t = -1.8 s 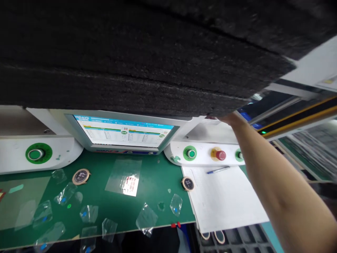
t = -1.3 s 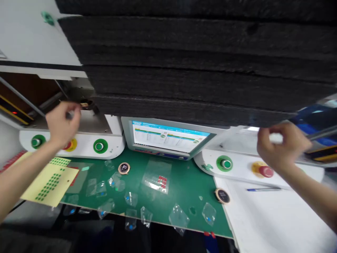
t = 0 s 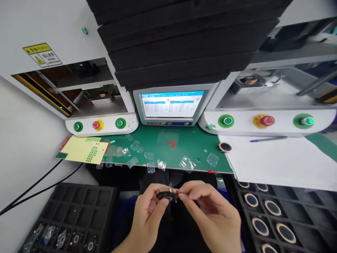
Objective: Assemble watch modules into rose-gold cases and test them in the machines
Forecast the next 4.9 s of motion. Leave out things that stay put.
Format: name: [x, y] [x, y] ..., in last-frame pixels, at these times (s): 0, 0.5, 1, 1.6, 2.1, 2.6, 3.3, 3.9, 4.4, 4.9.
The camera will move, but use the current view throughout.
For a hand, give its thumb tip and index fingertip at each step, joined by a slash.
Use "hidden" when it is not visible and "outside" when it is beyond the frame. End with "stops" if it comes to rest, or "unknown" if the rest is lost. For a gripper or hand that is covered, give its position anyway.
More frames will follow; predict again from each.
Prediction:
rose-gold watch case: [166, 195] [173, 223] [187, 233] [196, 237] [186, 216] [151, 187] [171, 197] [185, 199] [190, 203] [314, 249]
clear protective film: [212, 160] [212, 160] [212, 160] [212, 160] [212, 160] [212, 160] [215, 166] [187, 206] [196, 208] hidden
left hand: [169, 193]/[174, 192] [175, 228]/[186, 220] [189, 244]/[201, 232] [194, 242]/[209, 228] [178, 215]/[189, 204] [159, 186]/[155, 182] [185, 193]/[177, 195] [179, 195]/[188, 189] [193, 200]/[193, 187] [202, 196]/[197, 192]
right hand: [179, 192]/[188, 201] [189, 230]/[201, 246] [208, 243]/outside [219, 241]/outside [216, 236]/outside [216, 151]/[222, 147] [227, 164]/[231, 156] [208, 202]/[217, 199] [201, 205]/[213, 192] [322, 251]/[332, 252]

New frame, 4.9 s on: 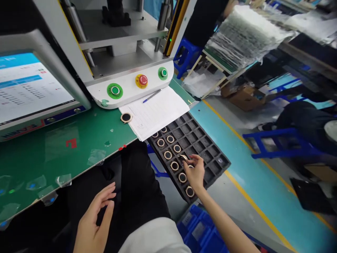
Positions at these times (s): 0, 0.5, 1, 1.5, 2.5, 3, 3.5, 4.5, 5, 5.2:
rose-gold watch case: [184, 159] [200, 182] hidden hidden hidden hidden hidden hidden hidden hidden
rose-gold watch case: [126, 117] [126, 117] [126, 117] [126, 122] outside outside outside outside outside outside
clear protective film: hidden hidden hidden hidden hidden hidden hidden [79, 177] [61, 199] [47, 246]
left hand: [111, 196]/[114, 188] [118, 191]/[121, 183] [110, 202]/[114, 192] [88, 231]/[96, 216] outside outside outside outside outside outside/[54, 249]
right hand: [185, 158]/[188, 155] [195, 183]/[197, 178] [185, 161]/[190, 154] [115, 122]/[121, 110] outside outside unknown

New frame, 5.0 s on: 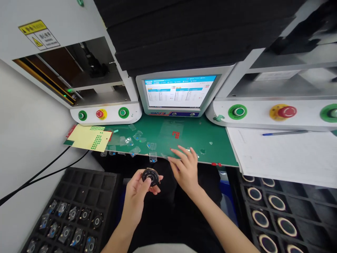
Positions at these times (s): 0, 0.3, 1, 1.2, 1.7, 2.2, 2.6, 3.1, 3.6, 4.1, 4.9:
rose-gold watch case: [151, 178] [163, 186] [176, 194] [181, 193] [198, 203] [298, 244] outside outside outside hidden hidden
clear protective film: [172, 159] [179, 180] [175, 194] hidden hidden hidden hidden hidden hidden hidden hidden
left hand: [153, 175]/[155, 175] [167, 181]/[171, 184] [177, 193]/[179, 192] [175, 199]/[182, 196] [180, 201]/[192, 209] [187, 187]/[201, 182] [203, 189]/[214, 185] [200, 189]/[204, 185] [183, 184]/[187, 180] [112, 203]/[117, 198] [87, 217]/[83, 218]
right hand: [172, 159]/[169, 161] [187, 183]/[183, 185] [194, 199]/[184, 192] [196, 194]/[188, 188] [195, 203]/[192, 207] [289, 245]/[293, 241] outside outside [289, 230]/[288, 233] [139, 190]/[143, 189] [141, 182]/[142, 179]

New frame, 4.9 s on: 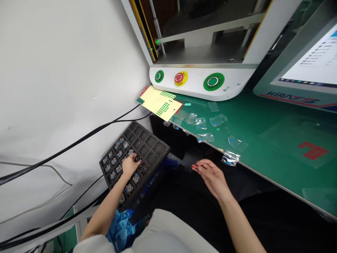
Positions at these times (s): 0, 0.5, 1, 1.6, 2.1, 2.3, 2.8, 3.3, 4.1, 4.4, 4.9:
rose-gold watch case: [137, 159] [202, 189] outside outside outside outside outside [262, 241] [270, 240] outside outside
left hand: [139, 157]/[136, 156] [204, 196]/[200, 188] outside outside outside unknown
right hand: [199, 167]/[199, 163] [203, 196]/[206, 190] outside unknown

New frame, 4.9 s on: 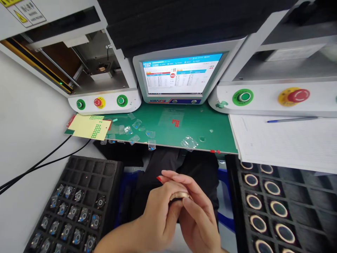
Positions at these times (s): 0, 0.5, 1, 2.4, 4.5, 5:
rose-gold watch case: [179, 197] [187, 196] [191, 201] [166, 130] [166, 134] [166, 134]
left hand: [181, 201]/[194, 198] [187, 200]/[201, 199] [193, 201]/[206, 200] [170, 127]/[168, 127] [182, 188]/[189, 182] [103, 205]/[101, 205]
right hand: [183, 193]/[175, 180] [189, 190]/[178, 180] [193, 192]/[186, 189] [226, 174]/[238, 176] unknown

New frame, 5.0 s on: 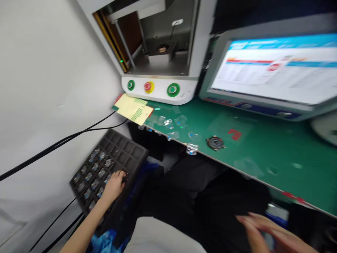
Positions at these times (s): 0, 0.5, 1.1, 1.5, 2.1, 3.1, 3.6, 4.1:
rose-gold watch case: [125, 177] [184, 185] hidden hidden hidden hidden hidden hidden
left hand: [126, 178]/[125, 177] [170, 183]/[165, 176] outside/[272, 252] outside/[262, 230] outside/[274, 240] outside/[286, 246] outside/[292, 239] [244, 213]/[238, 230]

